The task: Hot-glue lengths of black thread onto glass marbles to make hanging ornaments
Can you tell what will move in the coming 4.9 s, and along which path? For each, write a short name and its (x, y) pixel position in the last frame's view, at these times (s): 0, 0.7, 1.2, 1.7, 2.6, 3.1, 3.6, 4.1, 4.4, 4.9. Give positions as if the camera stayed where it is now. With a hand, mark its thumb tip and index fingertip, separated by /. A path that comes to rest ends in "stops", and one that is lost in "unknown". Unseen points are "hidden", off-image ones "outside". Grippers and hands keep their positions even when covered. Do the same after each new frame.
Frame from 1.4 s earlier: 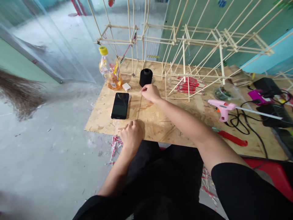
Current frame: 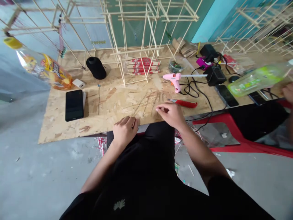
length of black thread: (140, 104) (142, 102) (147, 97) (145, 94) (132, 97) (125, 106) (128, 106) (134, 104) (135, 105) (141, 113)
left hand: (136, 119)/(135, 123) (136, 114)/(136, 112) (141, 104)/(135, 91) (145, 99)/(146, 93) (128, 82)/(128, 86) (102, 88)/(103, 93) (104, 96)/(104, 102) (113, 101)/(113, 104) (129, 104)/(130, 107) (142, 112)/(142, 117)
right hand: (157, 109)/(154, 110) (149, 93)/(148, 93) (144, 89)/(146, 91) (143, 92)/(149, 94) (134, 111)/(136, 112) (136, 107)/(137, 109) (143, 95)/(144, 99) (153, 94)/(152, 95) (138, 109)/(138, 102) (139, 112)/(140, 110)

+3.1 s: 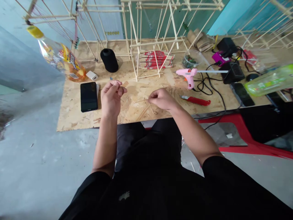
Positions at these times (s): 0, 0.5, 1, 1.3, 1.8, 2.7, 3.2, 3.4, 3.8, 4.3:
length of black thread: (137, 100) (142, 99) (146, 99) (149, 99) (156, 107) (157, 102) (161, 102) (162, 102) (159, 104) (153, 99)
left hand: (119, 80)/(119, 86) (121, 88)/(121, 95) (129, 94)/(128, 97) (145, 97)/(144, 101) (160, 106)/(157, 112) (156, 104)/(154, 106) (157, 107)/(156, 109) (152, 103)/(156, 104) (164, 103)/(162, 96) (156, 94)/(153, 96)
right hand: (148, 102)/(148, 104) (158, 90)/(159, 93) (165, 89)/(164, 90) (153, 103)/(152, 96) (157, 105)/(156, 104) (158, 95)/(159, 95) (163, 93)/(165, 96) (164, 93)/(166, 98) (156, 95)/(159, 99) (167, 82)/(159, 92)

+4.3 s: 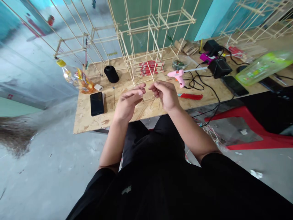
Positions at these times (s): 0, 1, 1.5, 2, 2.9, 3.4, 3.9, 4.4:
length of black thread: (145, 97) (132, 97) (138, 99) (144, 99) (139, 97) (141, 96) (142, 97) (144, 97)
left hand: (144, 91)/(143, 94) (130, 87)/(132, 87) (137, 90)/(136, 91) (146, 94)/(142, 95) (138, 93)/(136, 95) (140, 94)/(137, 95) (140, 95)/(139, 96) (143, 96)/(142, 98)
right hand: (152, 82)/(149, 91) (168, 113)/(168, 114) (201, 136)/(207, 138) (227, 111)/(225, 119) (180, 66)/(184, 62) (180, 64)/(180, 62) (177, 66)/(175, 65) (247, 20)/(221, 31)

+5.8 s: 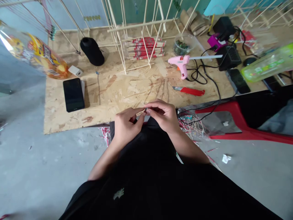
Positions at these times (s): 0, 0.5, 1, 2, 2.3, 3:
length of black thread: (142, 113) (143, 113) (144, 115) (148, 116) (148, 117) (136, 95)
blue-green glass marble: (145, 110) (145, 111) (146, 113) (151, 113) (150, 115) (139, 92)
left hand: (143, 113)/(145, 109) (146, 111)/(145, 108) (149, 116)/(147, 112) (153, 115)/(152, 112) (153, 117)/(151, 113) (142, 93)/(140, 95)
right hand: (146, 110)/(143, 107) (146, 112)/(144, 110) (145, 115)/(148, 113) (151, 116)/(154, 111) (150, 119)/(153, 113) (176, 74)/(181, 68)

